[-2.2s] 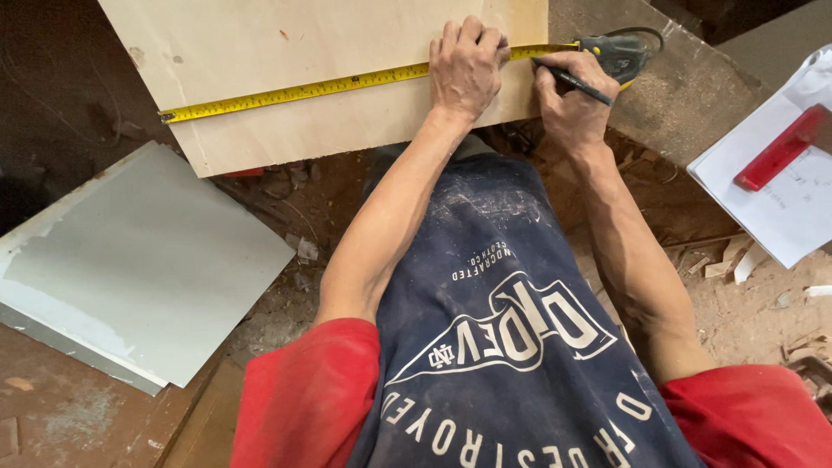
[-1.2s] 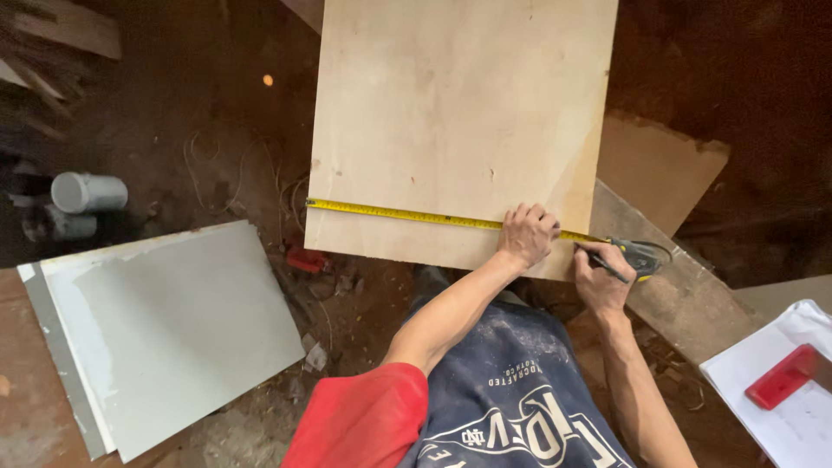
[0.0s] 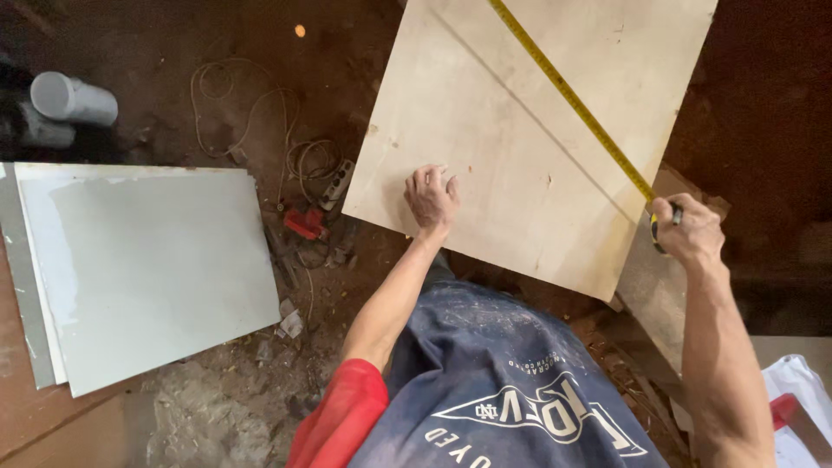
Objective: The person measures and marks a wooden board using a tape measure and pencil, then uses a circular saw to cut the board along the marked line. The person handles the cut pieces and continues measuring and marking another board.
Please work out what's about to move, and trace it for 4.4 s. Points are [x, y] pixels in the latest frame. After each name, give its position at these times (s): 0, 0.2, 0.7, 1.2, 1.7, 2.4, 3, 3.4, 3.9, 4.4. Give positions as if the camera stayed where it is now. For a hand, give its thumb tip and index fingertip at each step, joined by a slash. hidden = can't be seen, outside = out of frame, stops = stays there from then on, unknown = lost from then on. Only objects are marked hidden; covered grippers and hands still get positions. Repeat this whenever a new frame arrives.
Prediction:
yellow and black tape measure: [660, 229] [654, 182] [647, 143] [650, 99] [665, 47] [682, 38] [668, 18] [673, 10] [677, 5] outside
dark marking pencil: [676, 214] [664, 160] [655, 124] [653, 88] [671, 40] [693, 31] [665, 30] [718, 6] [698, 15] [702, 11]
large pale plywood board: [526, 117] [506, 112] [504, 91] [478, 89] [475, 67] stops
left hand: [459, 181]/[449, 169] [460, 192]/[449, 173] [390, 137]/[365, 137] [347, 129]/[330, 126] [372, 117]/[345, 106] [598, 66]/[587, 5] [594, 62]/outside stops
right hand: [662, 203]/[666, 210] [648, 159]/[653, 160] [637, 120]/[646, 121] [639, 85]/[653, 84] [661, 33]/[678, 29] [676, 24]/[693, 26] [654, 12]/[679, 0] outside [669, 9]/[670, 2] [672, 5]/outside

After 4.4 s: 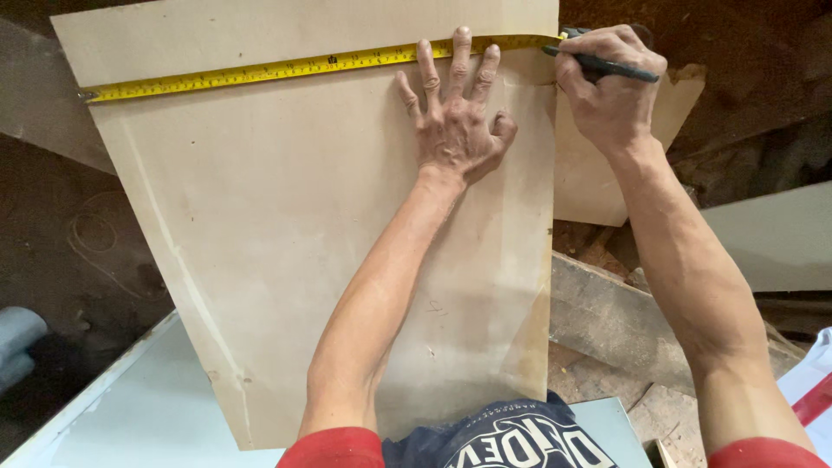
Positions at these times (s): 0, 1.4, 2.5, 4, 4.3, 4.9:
yellow and black tape measure: [576, 42] [575, 41] [579, 59] [564, 62] [570, 60] [565, 70]
dark marking pencil: [605, 64] [607, 64] [595, 80] [597, 80] [601, 80] [587, 58]
left hand: [495, 119]/[492, 46] [493, 120]/[492, 47] [498, 108]/[495, 37] [490, 132]/[487, 65] [495, 131]/[492, 63] [487, 131]/[483, 69]
right hand: [568, 58]/[567, 51] [572, 53]/[569, 51] [572, 71]/[590, 46] [574, 69]/[574, 71] [579, 67]/[579, 69] [545, 71]/[571, 48]

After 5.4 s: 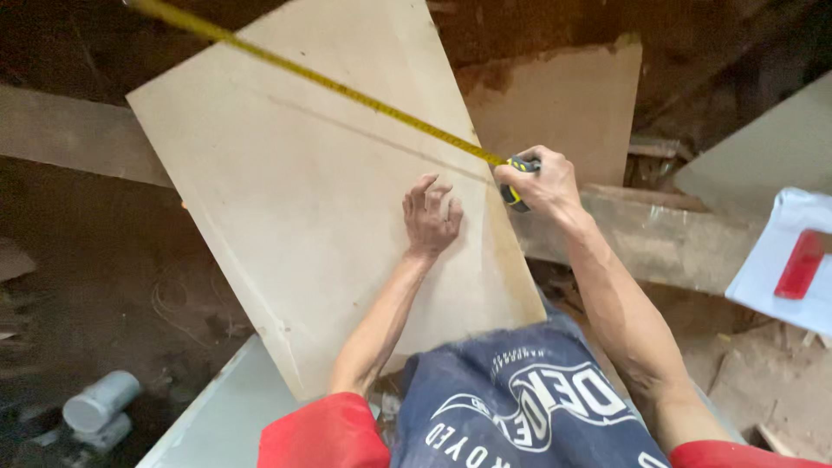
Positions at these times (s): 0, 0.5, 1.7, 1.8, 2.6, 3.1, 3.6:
yellow and black tape measure: [517, 185] [633, 283] [693, 428] [700, 426] hidden hidden hidden
dark marking pencil: [530, 165] [667, 285] hidden hidden hidden hidden hidden
left hand: [451, 181]/[442, 165] [519, 261]/[523, 227] [689, 414]/[698, 404] [718, 427]/[722, 417] outside outside outside
right hand: [500, 162]/[518, 153] [640, 262]/[643, 260] [716, 424]/[700, 421] [721, 423]/[704, 419] outside outside outside

